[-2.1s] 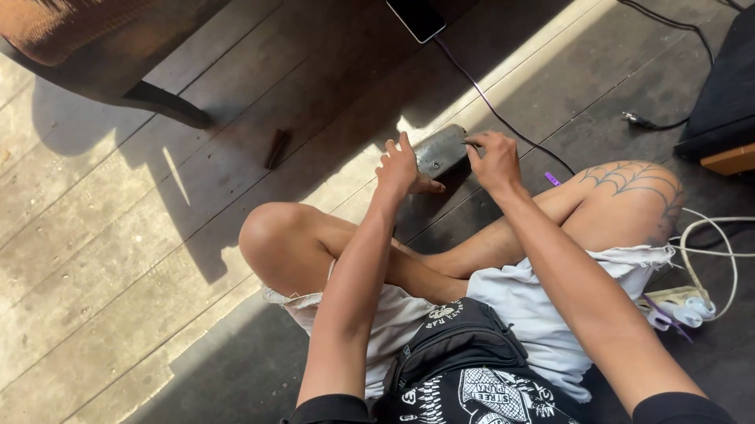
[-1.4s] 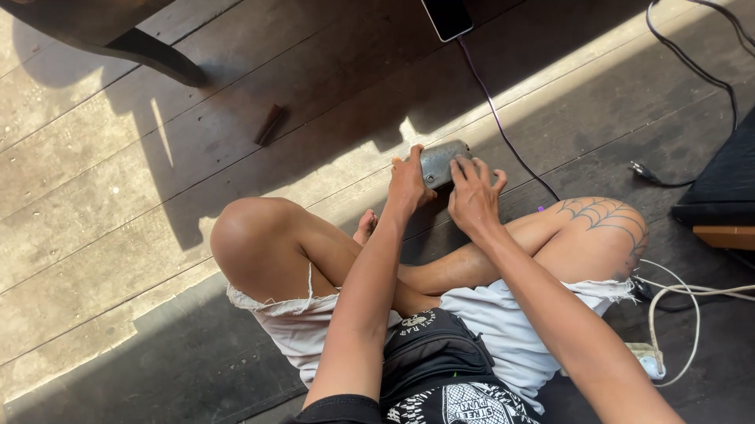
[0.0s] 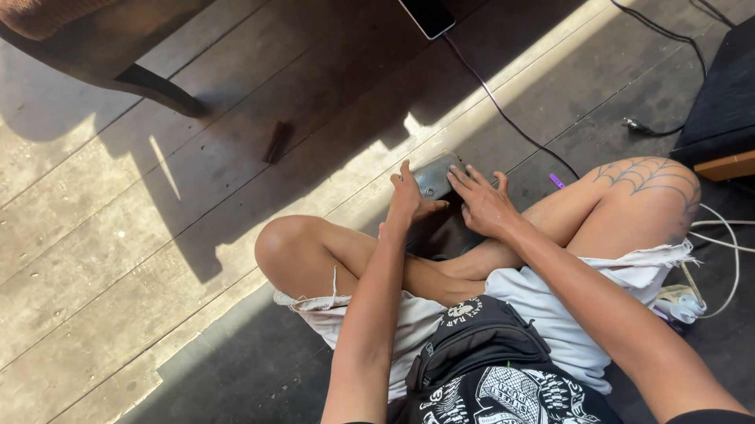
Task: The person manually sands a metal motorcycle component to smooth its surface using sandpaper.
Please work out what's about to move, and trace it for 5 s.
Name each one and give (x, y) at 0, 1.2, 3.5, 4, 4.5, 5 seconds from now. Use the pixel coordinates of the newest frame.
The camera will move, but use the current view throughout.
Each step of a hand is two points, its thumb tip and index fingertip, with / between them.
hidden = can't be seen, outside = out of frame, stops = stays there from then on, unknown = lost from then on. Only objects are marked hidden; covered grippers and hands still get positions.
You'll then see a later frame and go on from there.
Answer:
gray metal motorcycle cover: (436, 178) (430, 178) (414, 194) (422, 186) stops
right hand: (469, 207)/(452, 177) (451, 216)/(436, 181) (420, 211)/(431, 180) (432, 211)/(441, 186) (424, 214)/(437, 185) (422, 211)/(440, 182)

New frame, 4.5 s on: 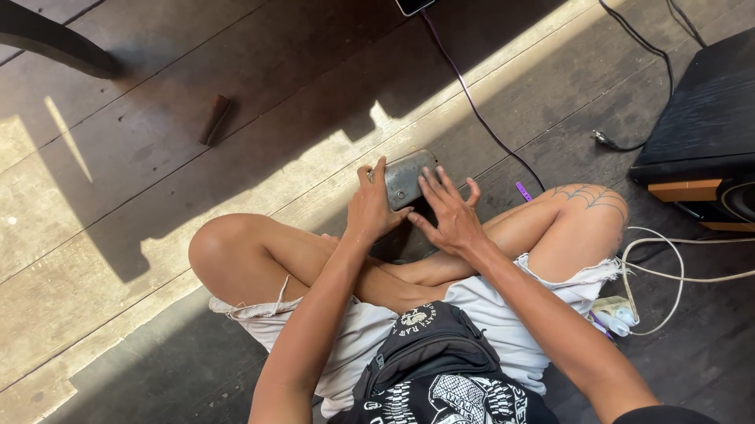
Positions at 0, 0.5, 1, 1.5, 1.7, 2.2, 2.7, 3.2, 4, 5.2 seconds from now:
right hand: (409, 211)/(423, 177) (408, 207)/(426, 175) (408, 203)/(425, 173) (406, 212)/(423, 180) (397, 223)/(416, 187) (396, 233)/(410, 192) (398, 221)/(414, 187) (407, 204)/(422, 177) (405, 210)/(418, 175) (410, 195)/(419, 173)

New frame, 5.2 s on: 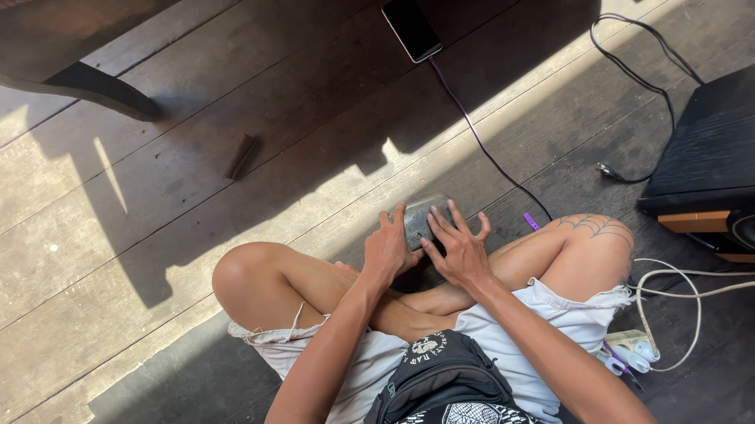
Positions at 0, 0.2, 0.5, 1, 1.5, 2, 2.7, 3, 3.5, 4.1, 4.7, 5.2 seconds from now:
right hand: (424, 236)/(432, 215) (421, 237)/(429, 216) (423, 236)/(433, 214) (428, 237)/(440, 215) (426, 241)/(439, 214) (426, 243)/(438, 215) (426, 239)/(436, 212) (425, 236)/(435, 210) (430, 234)/(444, 210) (433, 228)/(449, 208) (439, 223)/(457, 206) (434, 237)/(457, 212)

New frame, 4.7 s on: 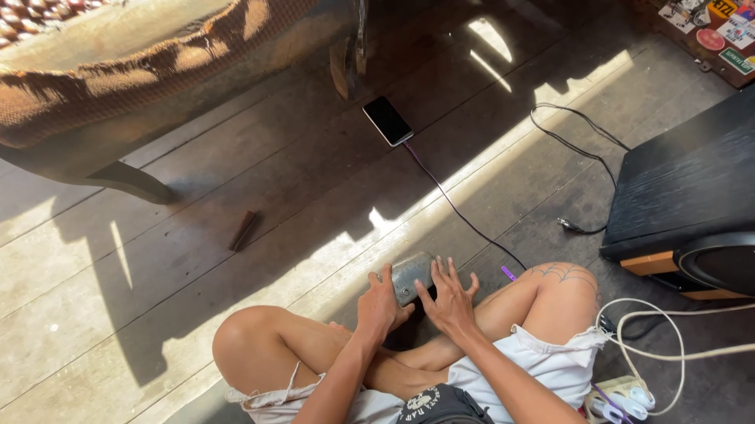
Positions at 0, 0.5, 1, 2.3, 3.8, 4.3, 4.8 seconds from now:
left hand: (411, 307)/(387, 268) (408, 305)/(387, 266) (407, 300)/(387, 262) (396, 303)/(379, 264) stops
right hand: (417, 282)/(433, 265) (415, 296)/(435, 271) (413, 299)/(433, 270) (397, 300)/(415, 272) (396, 305)/(419, 281) (398, 302)/(416, 276) (407, 287)/(422, 266)

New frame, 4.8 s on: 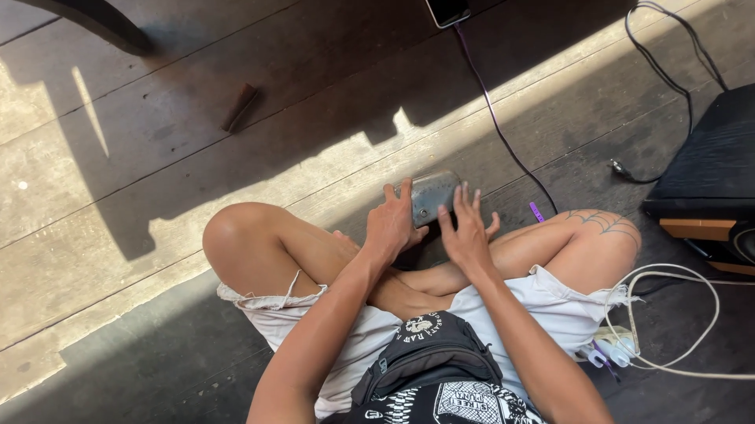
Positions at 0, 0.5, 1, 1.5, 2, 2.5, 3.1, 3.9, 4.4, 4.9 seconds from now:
gray metal motorcycle cover: (432, 198) (433, 199) (436, 197) (436, 194) (433, 197) (448, 198) (456, 200) (453, 197) (443, 195) (449, 201)
left hand: (421, 231)/(404, 181) (422, 230)/(404, 182) (417, 229)/(407, 182) (416, 223)/(406, 179) (416, 215)/(399, 185) (434, 208)/(429, 187) (454, 205)/(436, 185) (436, 204)/(419, 194) (424, 208)/(416, 190) (429, 214)/(423, 198)
right hand: (434, 213)/(453, 192) (425, 223)/(443, 197) (426, 223)/(443, 196) (424, 221)/(445, 193) (433, 211)/(455, 192) (466, 199)/(475, 184) (477, 226)/(475, 190) (456, 232)/(462, 196) (456, 229)/(459, 192) (457, 233)/(458, 199)

